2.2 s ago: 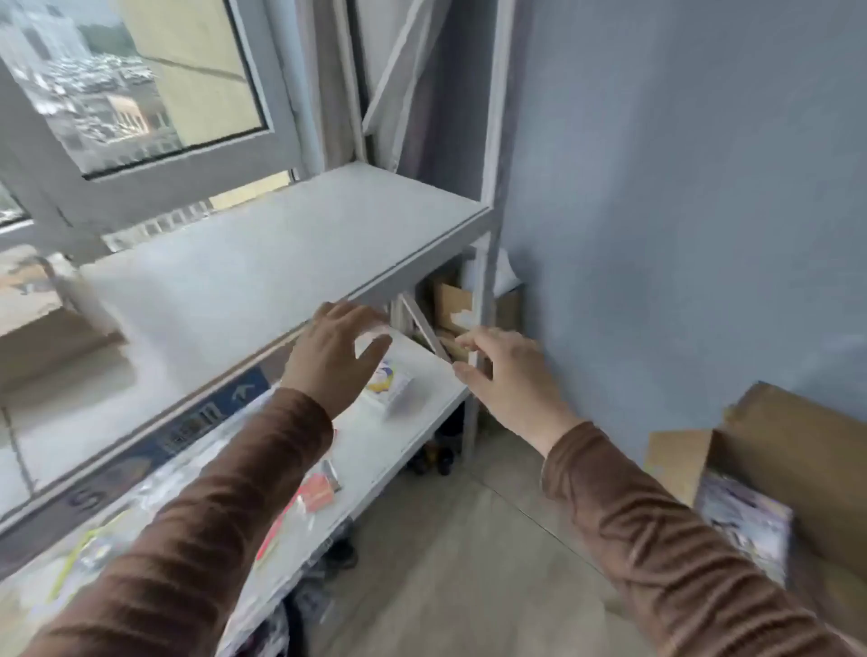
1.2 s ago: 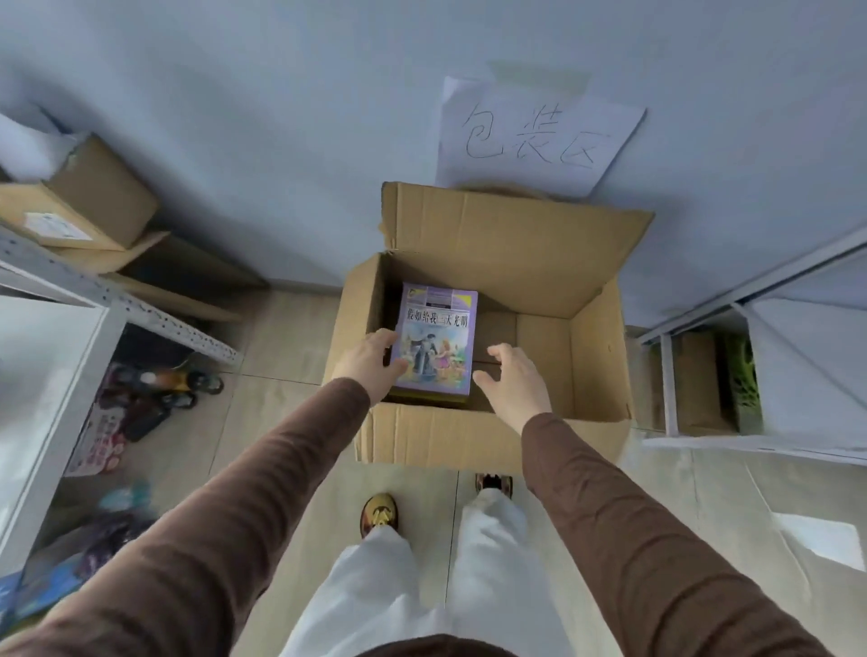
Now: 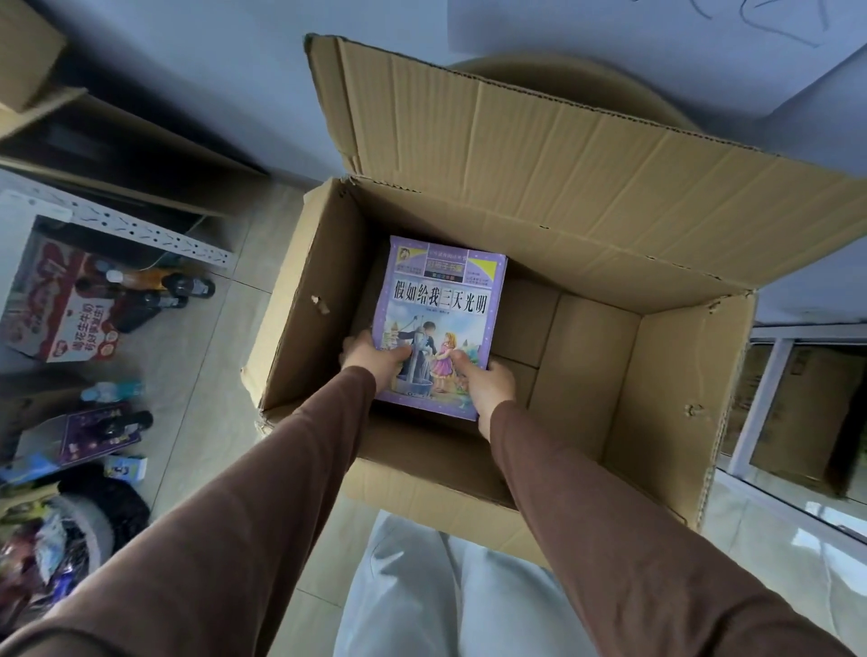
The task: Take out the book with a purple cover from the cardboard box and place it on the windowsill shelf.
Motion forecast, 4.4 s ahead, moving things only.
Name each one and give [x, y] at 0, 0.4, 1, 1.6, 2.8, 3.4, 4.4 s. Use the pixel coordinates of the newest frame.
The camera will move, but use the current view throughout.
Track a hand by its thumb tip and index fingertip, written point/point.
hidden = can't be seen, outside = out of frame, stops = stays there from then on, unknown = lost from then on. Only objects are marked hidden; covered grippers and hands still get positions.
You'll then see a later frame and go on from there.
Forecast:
purple-covered book stack: [438, 326] [457, 351] [374, 396] hidden hidden hidden hidden
left hand: [412, 349]/[387, 343] [447, 361]/[416, 376] [332, 392]/[319, 390] unknown
right hand: [455, 350]/[464, 359] [477, 362]/[484, 371] [409, 416]/[411, 417] unknown

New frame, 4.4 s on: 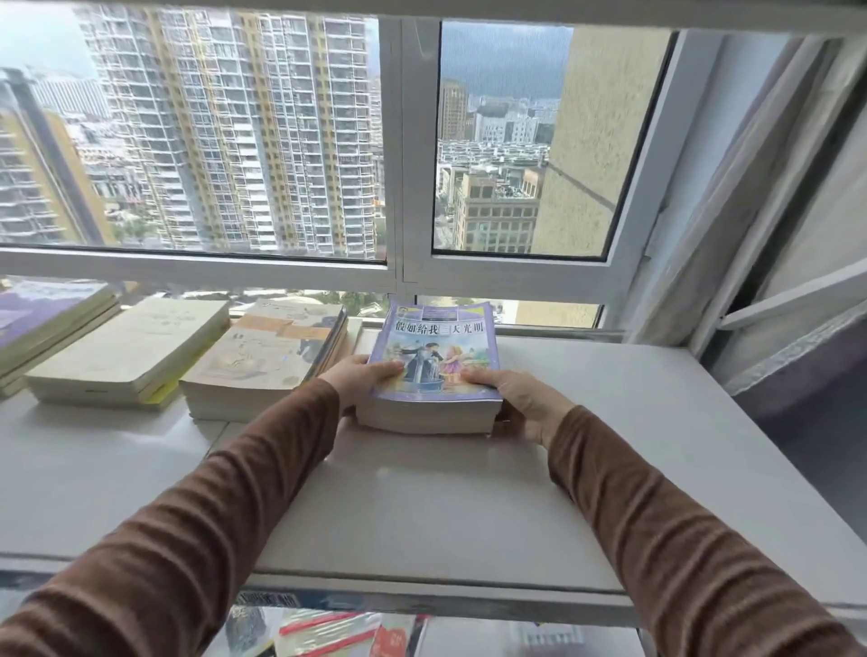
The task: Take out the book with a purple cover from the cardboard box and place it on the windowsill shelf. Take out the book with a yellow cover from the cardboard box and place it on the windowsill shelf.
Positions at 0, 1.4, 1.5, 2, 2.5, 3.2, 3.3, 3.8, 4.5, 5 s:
left hand: [402, 366]/[399, 374] outside outside unknown
right hand: [453, 376]/[456, 390] outside outside unknown

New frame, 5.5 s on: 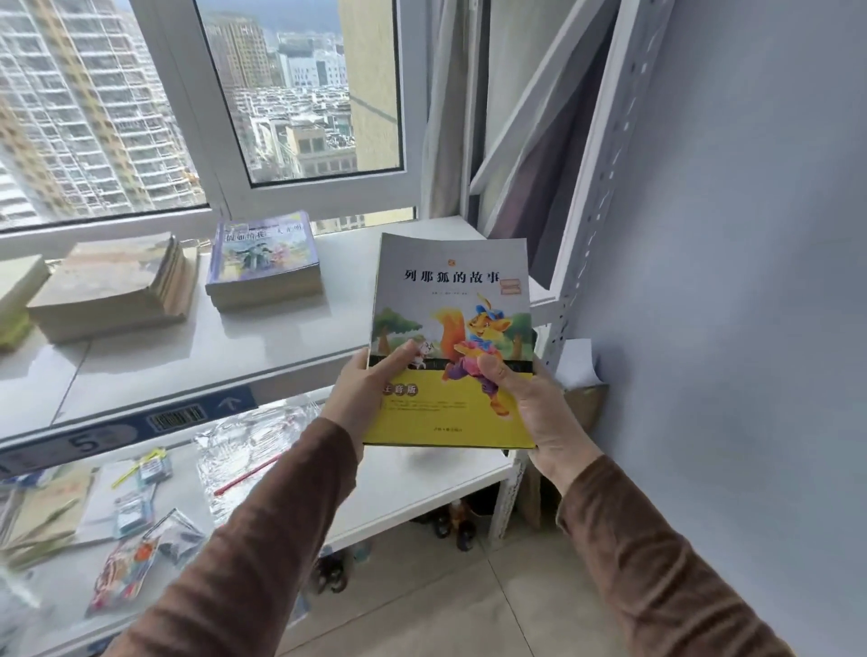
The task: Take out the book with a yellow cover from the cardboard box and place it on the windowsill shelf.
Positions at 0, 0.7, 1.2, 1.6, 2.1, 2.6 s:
yellow and white covered book stack: [450, 341] [423, 217] [438, 221] [433, 229] [413, 229] [404, 239]
left hand: [418, 349]/[415, 356] [393, 255]/[380, 241] [406, 237]/[370, 203] [407, 274]/[372, 238] [398, 244]/[394, 231] [392, 246]/[378, 254]
right hand: [479, 360]/[482, 351] [445, 242]/[450, 232] [465, 208]/[465, 200] [457, 273]/[467, 226] [440, 242]/[437, 238] [425, 244]/[428, 249]

